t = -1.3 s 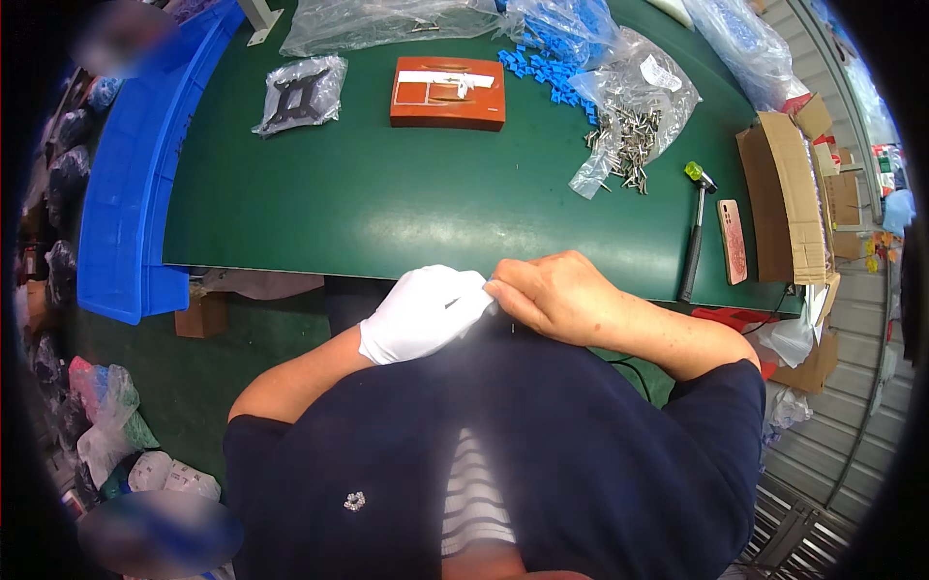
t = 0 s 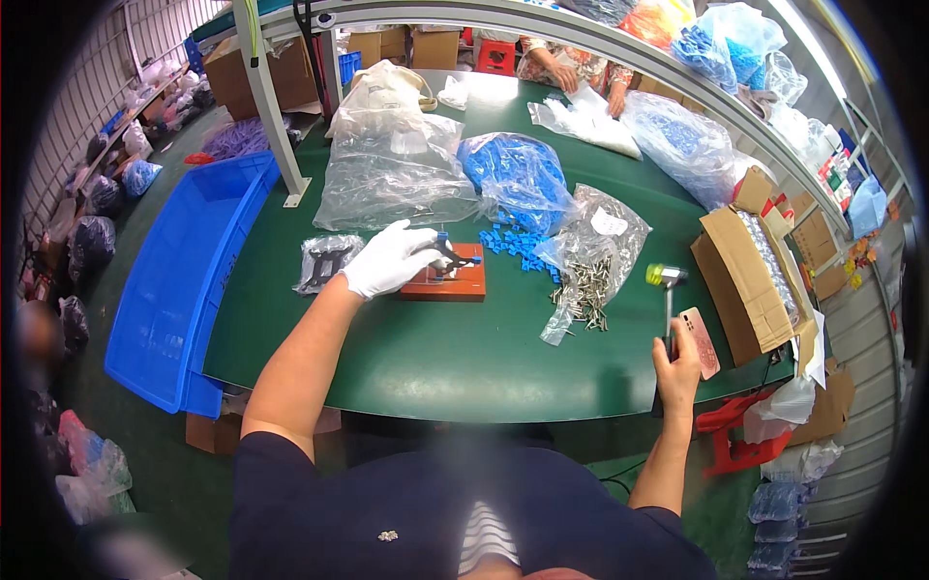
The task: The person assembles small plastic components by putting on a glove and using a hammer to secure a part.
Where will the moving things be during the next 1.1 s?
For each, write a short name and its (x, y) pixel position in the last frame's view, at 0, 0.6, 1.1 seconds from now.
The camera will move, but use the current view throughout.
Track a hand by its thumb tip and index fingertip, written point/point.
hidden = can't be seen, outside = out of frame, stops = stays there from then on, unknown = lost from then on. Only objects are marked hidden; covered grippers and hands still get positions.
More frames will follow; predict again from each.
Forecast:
small mallet with yellow-green tip and black handle: (669, 319) (567, 212) (551, 252)
left hand: (437, 254)/(440, 257) (427, 258)/(430, 263) (439, 259)/(438, 222)
right hand: (659, 339)/(673, 319) (542, 242)/(540, 218) (549, 275)/(545, 249)

